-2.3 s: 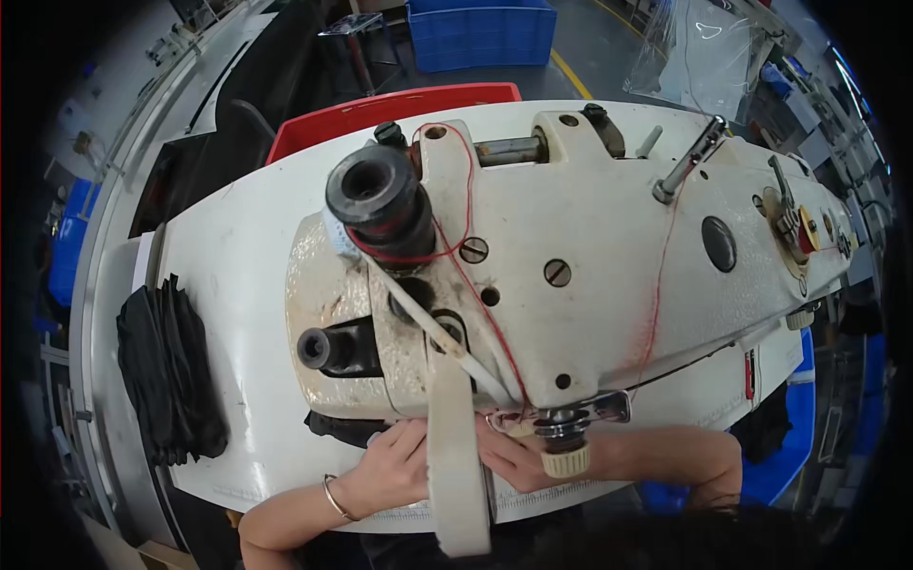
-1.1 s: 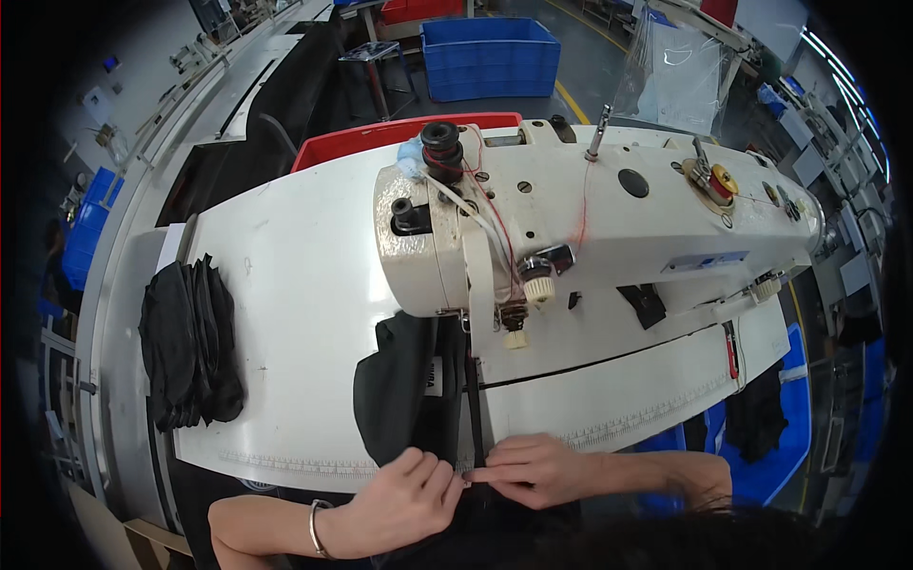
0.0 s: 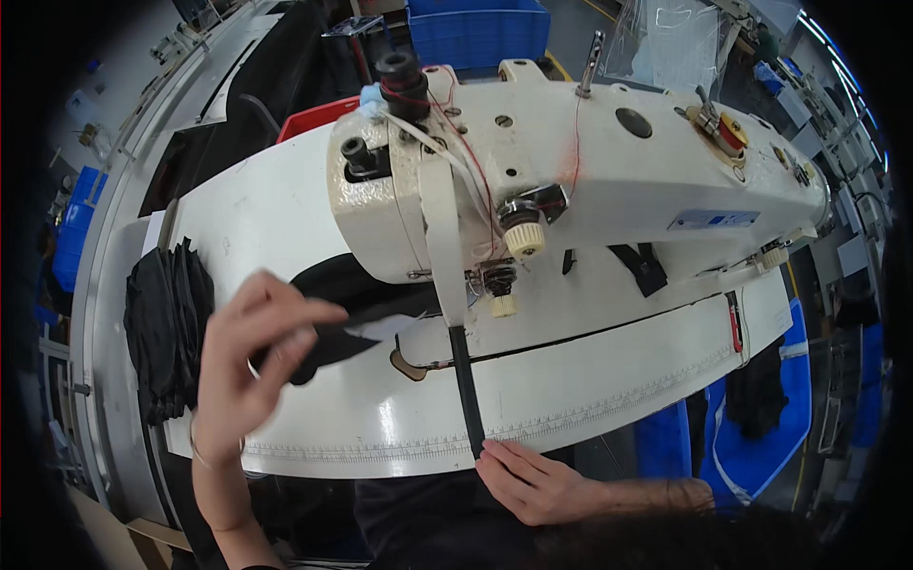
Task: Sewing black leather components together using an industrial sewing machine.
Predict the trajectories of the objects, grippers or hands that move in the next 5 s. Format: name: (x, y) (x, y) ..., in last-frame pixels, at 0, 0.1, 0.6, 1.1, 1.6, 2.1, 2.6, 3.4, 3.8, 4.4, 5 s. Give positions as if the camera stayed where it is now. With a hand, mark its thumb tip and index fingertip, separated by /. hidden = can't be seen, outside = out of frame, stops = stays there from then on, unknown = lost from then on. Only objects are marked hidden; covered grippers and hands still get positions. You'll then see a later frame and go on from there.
black fabric pouch with white label: (342, 316) (369, 368) (387, 383) (389, 389) (396, 385) (377, 367) hidden hidden (414, 365) (323, 263) (280, 346)
black zipper strip: (466, 392) (454, 397) (458, 397) (455, 395) (458, 396) (482, 421) (507, 447) (509, 429) (508, 443) (516, 420) (451, 411)
left hand: (309, 340)/(332, 315) (387, 479)/(418, 454) (427, 484)/(449, 460) (443, 478)/(454, 459) (446, 478)/(459, 453) (427, 414)/(446, 385) (395, 369)/(403, 343) (416, 390)/(438, 355) (406, 383)/(434, 354) (396, 338)/(396, 329) (355, 377)/(354, 347)
right hand: (507, 483)/(490, 464) (502, 491)/(484, 471) (501, 494)/(484, 472) (499, 498)/(484, 475) (501, 498)/(487, 473) (487, 429)/(471, 404) (483, 390)/(477, 382) (485, 374)/(490, 370) (464, 379)/(456, 365) (477, 357)/(448, 341) (409, 347)/(414, 349)

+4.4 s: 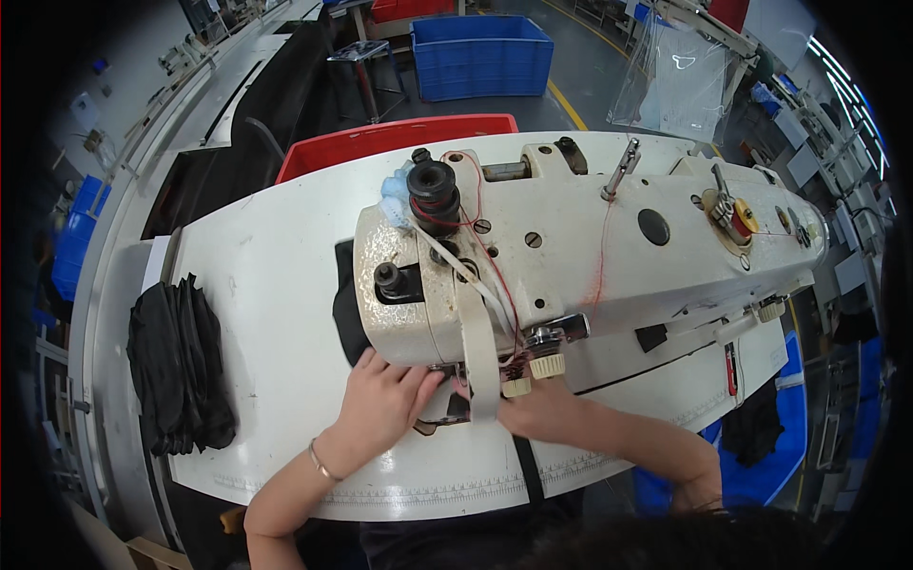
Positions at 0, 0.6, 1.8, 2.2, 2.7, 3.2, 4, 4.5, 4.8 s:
black fabric pouch with white label: (349, 313) (308, 393) (315, 346) (306, 347) (331, 347) (336, 379) (342, 366) (356, 380) (336, 374)
black zipper strip: (528, 467) (469, 458) (440, 458) (459, 463) (473, 434) (478, 488) stops
left hand: (419, 388)/(419, 380) (380, 424)/(382, 400) (433, 346)/(440, 311) (420, 351)/(427, 316) (324, 426)/(327, 398) (273, 411)/(306, 400) (375, 421)/(361, 396) (352, 412)/(332, 391) (399, 420)/(395, 401)
right hand: (494, 408)/(468, 393) (433, 399)/(436, 400) (495, 417)/(476, 397) (501, 425)/(487, 410) (486, 551)/(460, 543) (381, 382)/(373, 359) (389, 405)/(386, 389) (407, 395)/(406, 383) (418, 411)/(412, 391)

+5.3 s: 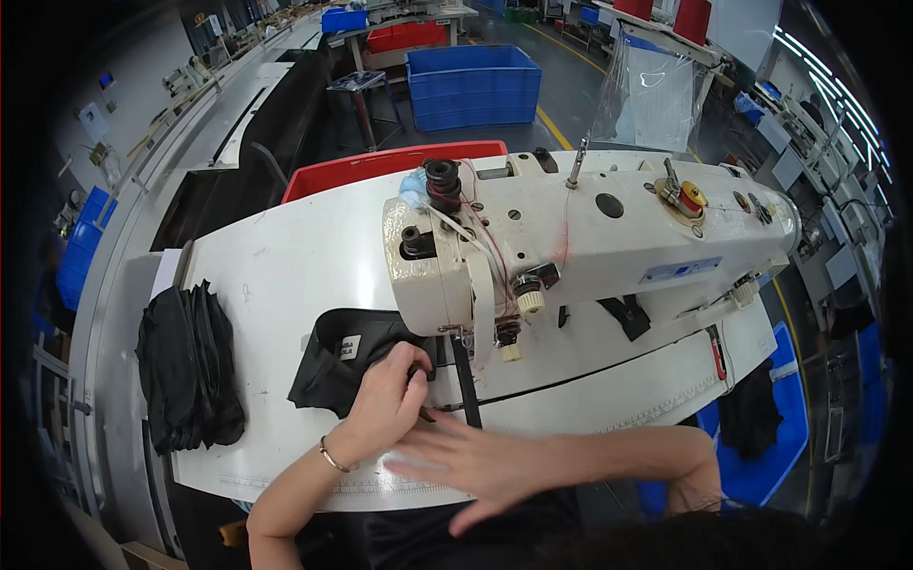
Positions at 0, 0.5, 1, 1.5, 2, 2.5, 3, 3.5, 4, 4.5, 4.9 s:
black fabric pouch with white label: (349, 359) (329, 373) (323, 385) (317, 395) (327, 398) (332, 398) (332, 364) (329, 365) (334, 359) (343, 356) (350, 348)
black zipper strip: (468, 392) (503, 460) (472, 430) (467, 436) (465, 441) (465, 443) (465, 446) (466, 441) (467, 438) (463, 438) (456, 431)
left hand: (429, 377)/(421, 361) (420, 387)/(438, 367) (441, 414)/(443, 386) (433, 422)/(441, 393) (441, 411)/(446, 383) (440, 417)/(450, 394) (430, 392)/(443, 371) (435, 392)/(449, 373) (438, 393)/(450, 375) (432, 390)/(444, 372) (443, 396)/(447, 378)
right hand: (442, 511)/(402, 471) (495, 416)/(485, 401) (496, 419)/(497, 416) (490, 424)/(491, 421) (485, 428)/(482, 423) (491, 417)/(475, 395) (487, 405)/(477, 396) (495, 412)/(484, 402) (489, 414)/(459, 407) (491, 405)/(464, 386) (508, 386)/(496, 376)

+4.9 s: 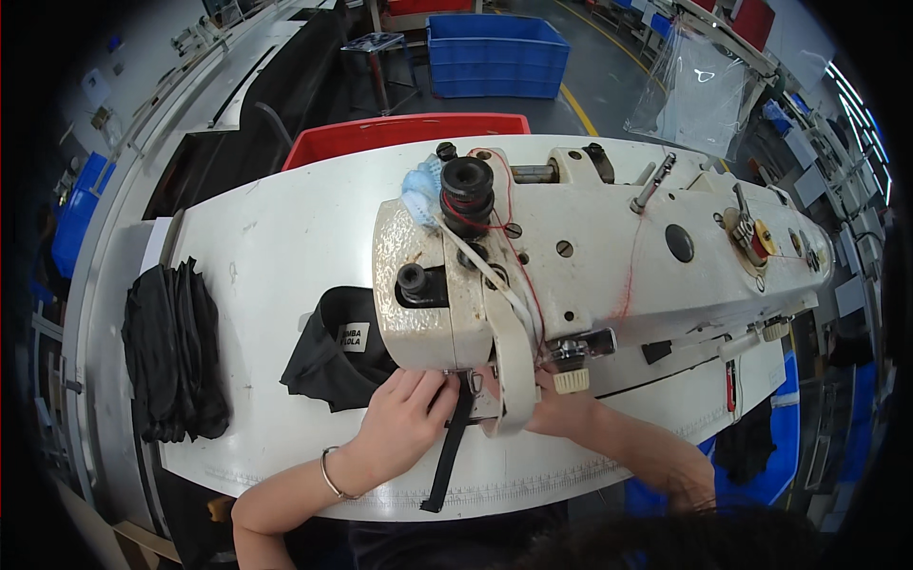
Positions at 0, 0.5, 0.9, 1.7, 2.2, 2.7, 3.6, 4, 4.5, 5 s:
black fabric pouch with white label: (340, 351) (347, 365) (312, 349) (326, 411) (401, 423) (404, 415) (384, 443) (382, 427) (366, 427) (352, 428)
black zipper strip: (449, 449) (427, 455) (466, 482) (469, 463) (471, 451) (469, 433) (472, 428) hidden hidden hidden
left hand: (439, 409)/(445, 390) (427, 409)/(432, 396) (395, 374)/(410, 365) (435, 448)/(448, 427) (435, 511)/(437, 504) (422, 501)/(448, 485) (454, 505)/(469, 483) (442, 499)/(461, 476) (421, 418)/(436, 395) (445, 441)/(442, 401)
right hand: (510, 400)/(499, 390) (477, 410)/(468, 396) (497, 422)/(484, 412) (498, 453)/(484, 432) (502, 492)/(483, 479) (496, 499)/(484, 488) (507, 506)/(494, 493) (512, 500)/(494, 479) (493, 437)/(487, 429) (498, 434)/(492, 427)

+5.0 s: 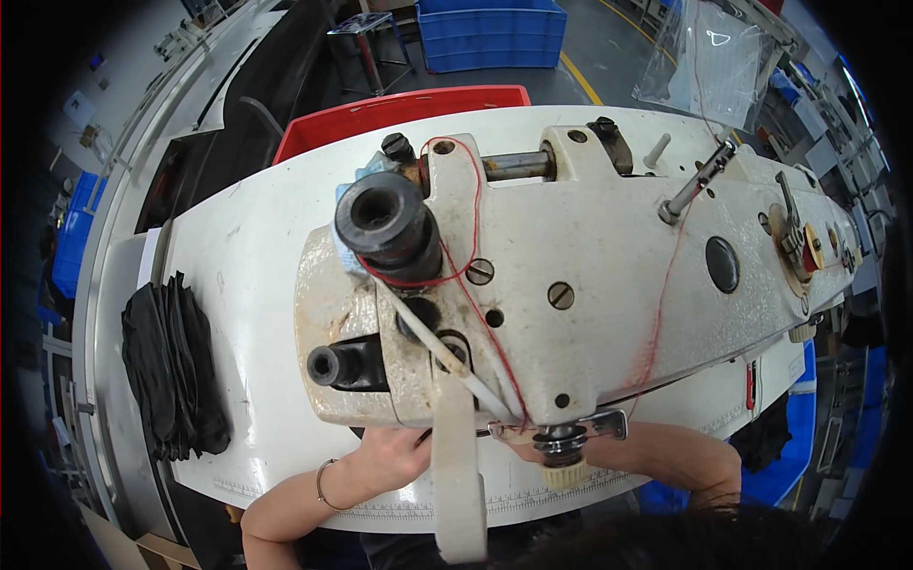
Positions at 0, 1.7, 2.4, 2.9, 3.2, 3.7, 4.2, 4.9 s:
black fabric pouch with white label: (359, 432) (381, 277) (398, 448) (786, 470) (687, 440) hidden hidden hidden
left hand: (457, 446)/(455, 402) (454, 387)/(468, 354) outside/(509, 563) (469, 483)/(479, 452) (449, 422)/(449, 432) (273, 442)/(271, 438) (184, 417)/(179, 412) (206, 413)/(156, 391)
right hand: (515, 434)/(509, 427) (521, 388)/(517, 378) (427, 454)/(439, 438) (758, 501)/(775, 474) (654, 466)/(672, 440) (717, 462)/(716, 464) (247, 455)/(221, 437) (176, 317)/(181, 324)

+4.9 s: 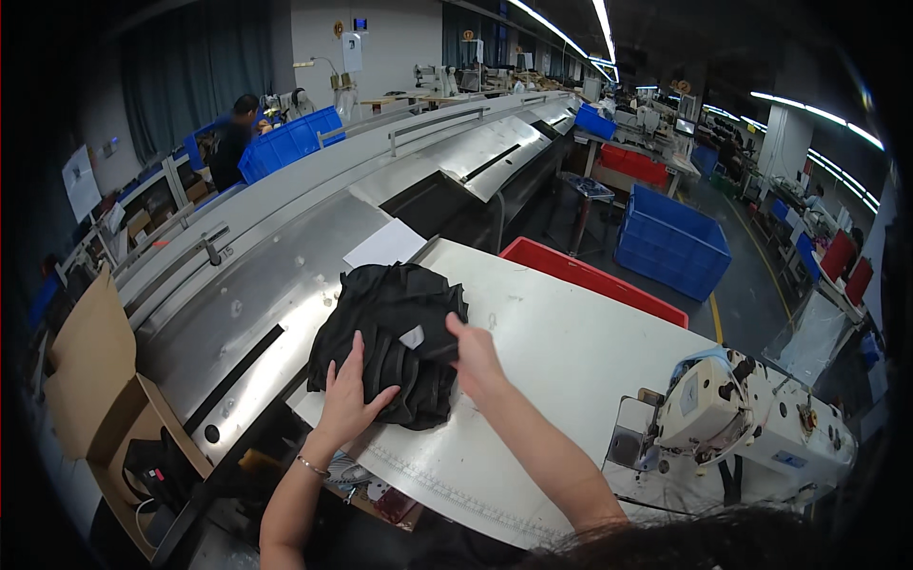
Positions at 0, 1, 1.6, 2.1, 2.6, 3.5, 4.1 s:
black fabric pouch with white label: (407, 328) (545, 461) (559, 488) (580, 485) (582, 468) (611, 465) (611, 465)
black zipper strip: (730, 480) (730, 480) (730, 480) (730, 480) (730, 480) (723, 493) (699, 491)
left hand: (397, 390)/(362, 335) (555, 488)/(552, 467) (591, 433)/(596, 425) (622, 434)/(627, 424) (637, 425)/(642, 414) (626, 567)/(638, 563) (686, 507)/(688, 509)
right hand: (456, 313)/(445, 319) (474, 562)/(474, 536) (542, 544)/(540, 515) (587, 541)/(592, 516) (596, 537)/(594, 509) (717, 499)/(723, 501) (682, 507)/(689, 490)

